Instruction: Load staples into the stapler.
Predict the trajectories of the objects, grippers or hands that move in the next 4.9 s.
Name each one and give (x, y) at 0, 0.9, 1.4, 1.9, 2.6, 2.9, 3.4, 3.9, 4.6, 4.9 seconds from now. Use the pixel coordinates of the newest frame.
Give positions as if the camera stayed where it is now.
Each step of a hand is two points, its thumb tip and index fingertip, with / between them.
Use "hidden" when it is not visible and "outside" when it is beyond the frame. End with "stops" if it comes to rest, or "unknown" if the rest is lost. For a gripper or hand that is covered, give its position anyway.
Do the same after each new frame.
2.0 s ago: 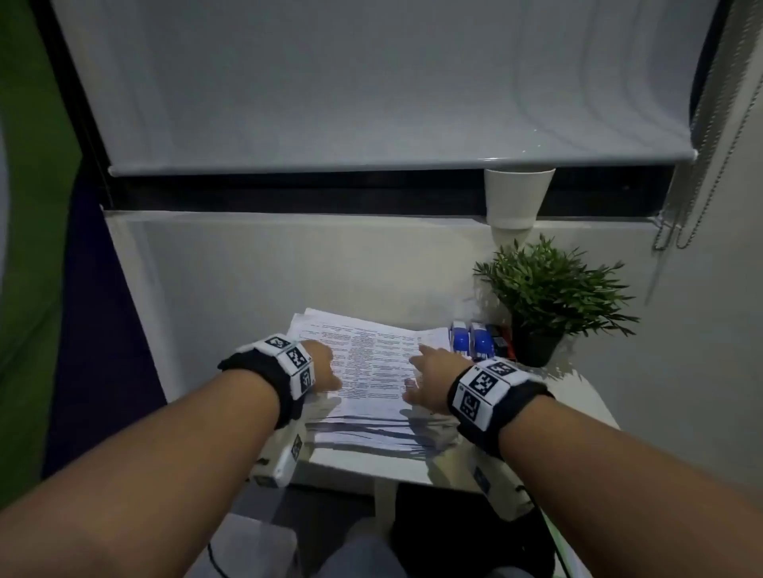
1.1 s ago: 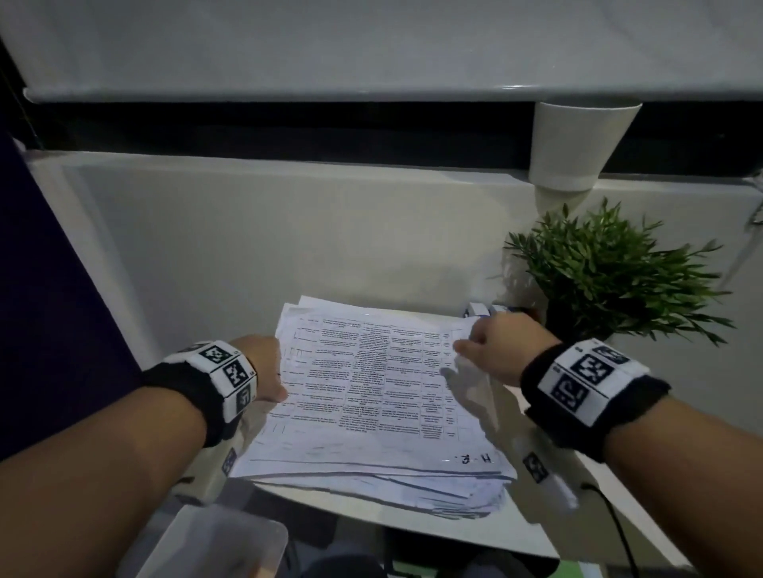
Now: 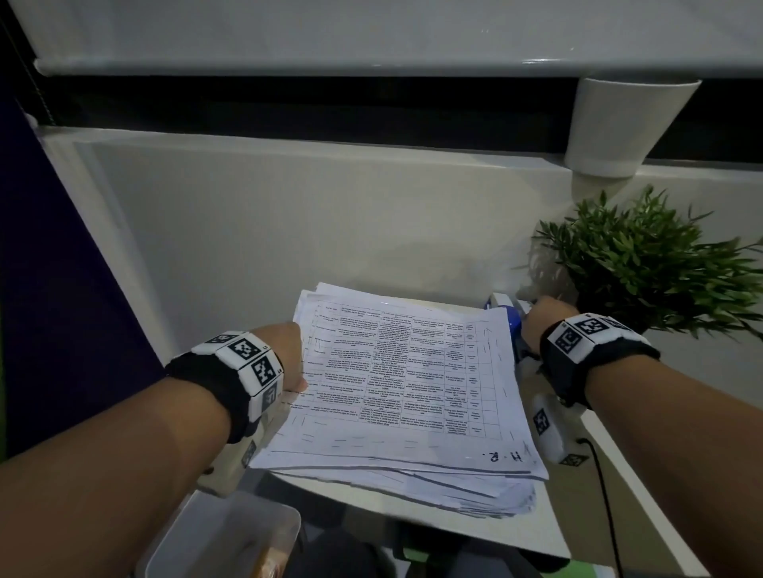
blue and white stapler: (526, 307) (571, 350) (492, 390) (451, 420) (422, 420) (406, 419) (406, 415) (410, 417) (404, 415) (404, 415)
red and blue staple box: (594, 355) (594, 355) (594, 355) (594, 355) (594, 355) (594, 355) (569, 345) (572, 352) (590, 440) (593, 426)
left hand: (304, 380)/(293, 347) (476, 363)/(465, 293) (495, 396)/(490, 373) (494, 389)/(464, 377) (381, 348)/(374, 296) (376, 369)/(363, 319) (503, 466)/(501, 391) (514, 476)/(505, 393) (573, 483)/(560, 383) (598, 501)/(604, 425)
right hand: (531, 323)/(535, 319) (650, 314)/(635, 302) (539, 374)/(535, 348) (499, 447)/(505, 446) (497, 447)/(506, 447) (498, 451)/(508, 452) (567, 396)/(571, 380) (567, 398)/(557, 377) (611, 478)/(581, 460) (633, 514)/(597, 462)

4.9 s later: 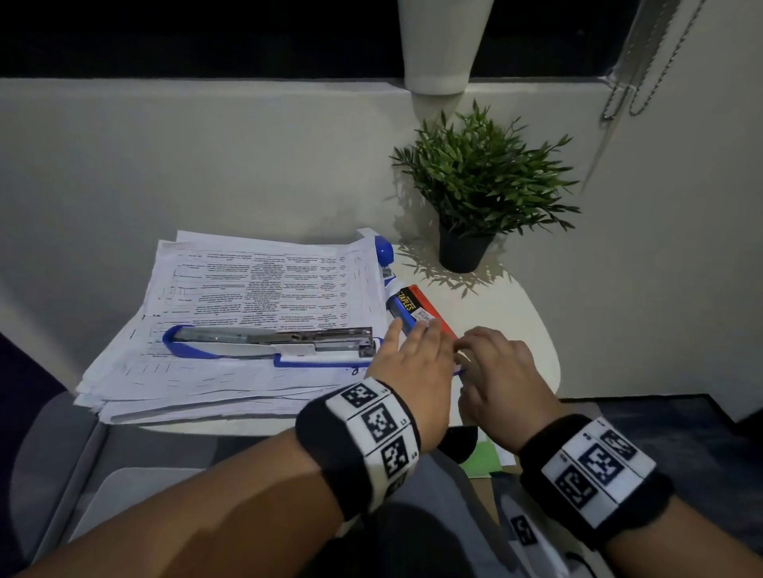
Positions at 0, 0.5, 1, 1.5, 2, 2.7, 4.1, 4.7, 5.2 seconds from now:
red and blue staple box: (417, 312) (423, 321) (433, 320) (432, 325) (431, 322) (441, 327) (418, 256) stops
strip of staples: hidden hidden hidden hidden hidden (437, 330) (342, 307) (334, 367) (339, 370)
left hand: (444, 379)/(448, 318) (433, 353)/(444, 339) (462, 350)/(447, 340) (422, 360)/(445, 330) (424, 354)/(444, 328) (433, 328)/(440, 318) (347, 308)/(355, 309) (332, 339)/(344, 337) (343, 368)/(341, 358)
right hand: (471, 383)/(451, 352) (462, 371)/(451, 367) (478, 383)/(447, 361) (448, 356)/(446, 358) (439, 357)/(442, 352) (449, 375)/(448, 330) (360, 329)/(341, 304) (364, 336)/(355, 341) (377, 347)/(364, 350)

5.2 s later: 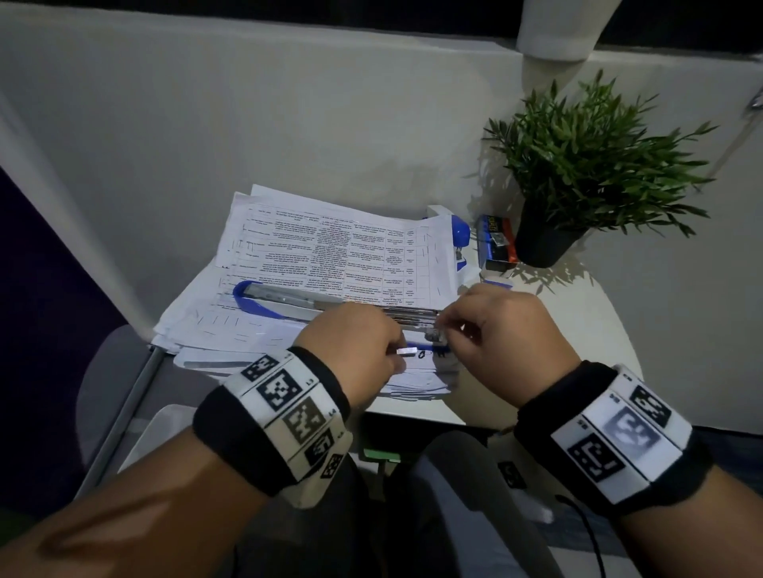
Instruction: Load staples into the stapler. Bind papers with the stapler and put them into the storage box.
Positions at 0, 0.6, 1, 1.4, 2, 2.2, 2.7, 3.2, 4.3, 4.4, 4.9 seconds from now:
blue and white stapler: (331, 307) (331, 307) (379, 318) (375, 322) (374, 322) (375, 322) (375, 322) (375, 323) (403, 313) (420, 327) (408, 321)
strip of staples: (407, 352) (412, 327) (415, 311) (410, 314) (409, 317) (414, 316) (416, 314) hidden hidden hidden hidden
left hand: (413, 350)/(408, 339) (430, 321)/(416, 335) (404, 322)/(406, 302) (402, 322)/(406, 298) (400, 324)/(406, 308) (399, 324)/(406, 306) (399, 324)/(405, 304) (399, 321)/(403, 298) (424, 300)/(443, 270) (435, 316)/(451, 291) (386, 333)/(399, 292)
right hand: (453, 335)/(437, 335) (430, 323)/(421, 320) (425, 302)/(423, 295) (423, 313)/(422, 314) (419, 317)/(411, 306) (421, 317)/(412, 304) (424, 313)/(413, 304) (428, 328)/(418, 312) (431, 329)/(439, 279) (447, 325)/(447, 280) (439, 264)/(441, 293)

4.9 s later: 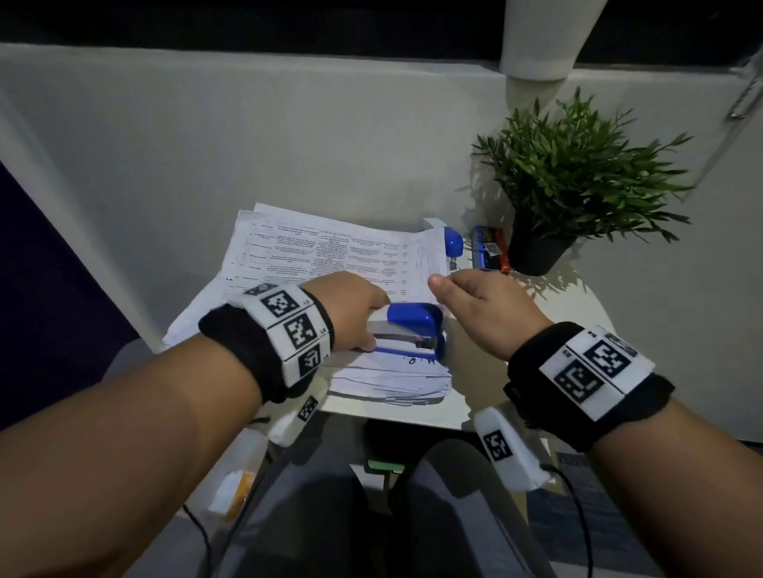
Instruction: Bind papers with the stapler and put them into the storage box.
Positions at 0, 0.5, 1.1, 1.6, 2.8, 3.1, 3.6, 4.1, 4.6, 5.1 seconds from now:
blue and white stapler: (403, 329) (397, 282) (392, 310) (392, 312) (407, 298) (472, 226) (459, 295) (451, 320) (485, 237) (464, 264)
set of printed sheets marked H.R.: (328, 265) (328, 265) (323, 293) (322, 293) (312, 291) (327, 304) (361, 392) (371, 400) (395, 404) (402, 416)
left hand: (379, 340)/(392, 300) (339, 246)/(344, 193) (244, 232)/(240, 214) (243, 233)/(241, 217) (259, 202)/(245, 165) (255, 206)/(258, 193) (290, 303)/(282, 284) (371, 304)/(378, 271) (403, 302)/(396, 318) (422, 299)/(413, 315)
right hand: (427, 273)/(431, 300) (380, 248)/(385, 280) (379, 282)/(372, 294) (387, 283)/(377, 302) (408, 262)/(393, 281) (499, 191)/(452, 204) (448, 269)/(427, 275) (445, 291)/(436, 308) (462, 213)/(475, 204) (480, 207)/(445, 250)

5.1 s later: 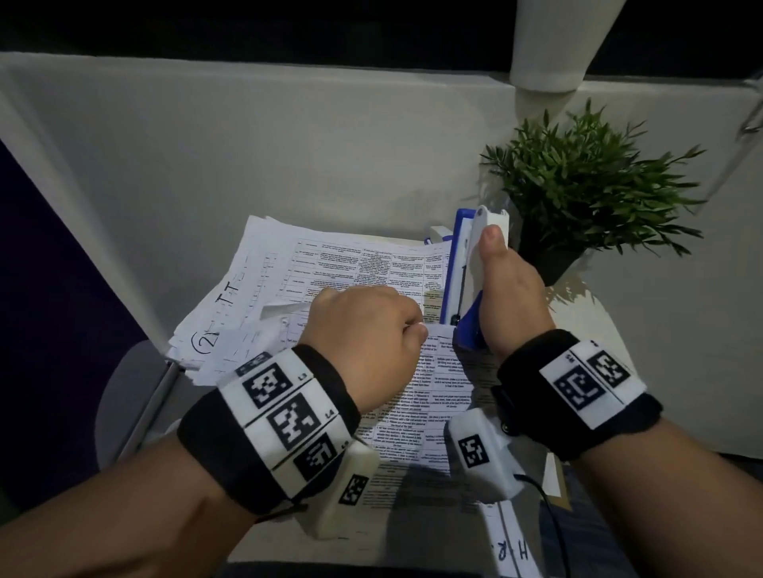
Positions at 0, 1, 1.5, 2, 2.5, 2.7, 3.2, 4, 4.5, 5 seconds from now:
blue and white stapler: (471, 277) (491, 304) (484, 340) (482, 336) (466, 349) (468, 363) (476, 377) (498, 297) (443, 293) (454, 282)
set of printed sheets marked H.R.: (405, 429) (383, 411) (386, 438) (382, 443) (371, 449) (370, 461) (370, 464) (372, 439) (376, 451) (377, 459)
left hand: (428, 310)/(419, 326) (381, 297)/(384, 301) (397, 348)/(393, 351) (384, 360)/(385, 362) (369, 358)/(366, 380) (364, 373)/(364, 391) (348, 377)/(363, 389) (379, 346)/(371, 353) (412, 342)/(402, 355) (475, 372)/(428, 331)
right hand: (488, 220)/(452, 261) (532, 256)/(464, 280) (519, 299)/(469, 312) (499, 279)/(452, 316) (478, 328)/(449, 340) (483, 347)/(449, 346) (495, 359)/(453, 357) (540, 285)/(485, 264) (470, 257)/(432, 274) (484, 240)/(433, 260)

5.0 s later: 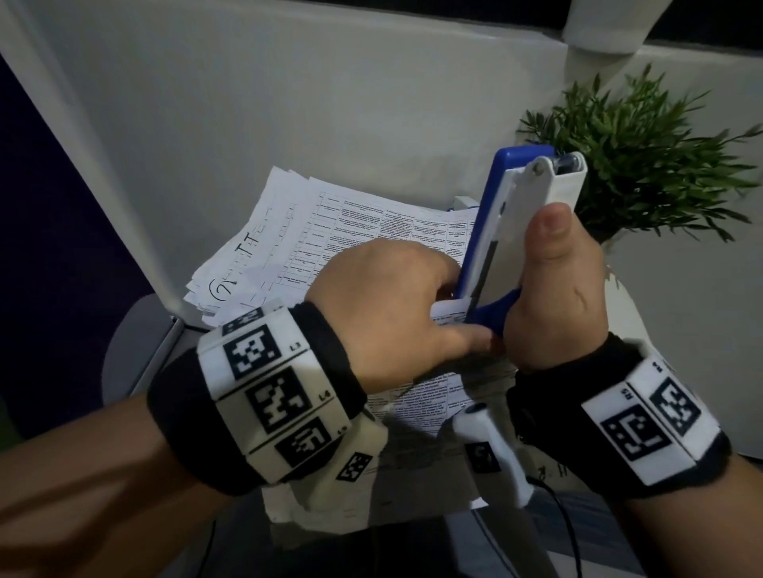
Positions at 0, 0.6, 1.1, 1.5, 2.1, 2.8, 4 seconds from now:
blue and white stapler: (513, 238) (623, 207) (549, 308) (554, 383) (552, 300) (522, 254) (536, 285)
set of printed sheets marked H.R.: (405, 417) (405, 394) (408, 385) (416, 410) (399, 403) (415, 414) (420, 383)
left hand: (517, 337)/(463, 295) (432, 319)/(421, 303) (394, 298)/(404, 313) (372, 342)/(386, 358) (409, 304)/(403, 316) (476, 293)/(447, 319) (423, 288)/(416, 298)
right hand: (564, 187)/(485, 216) (695, 162)/(588, 146) (592, 288)/(500, 278) (565, 398)/(505, 332) (601, 309)/(542, 279) (574, 204)/(506, 249) (584, 229)/(492, 239)

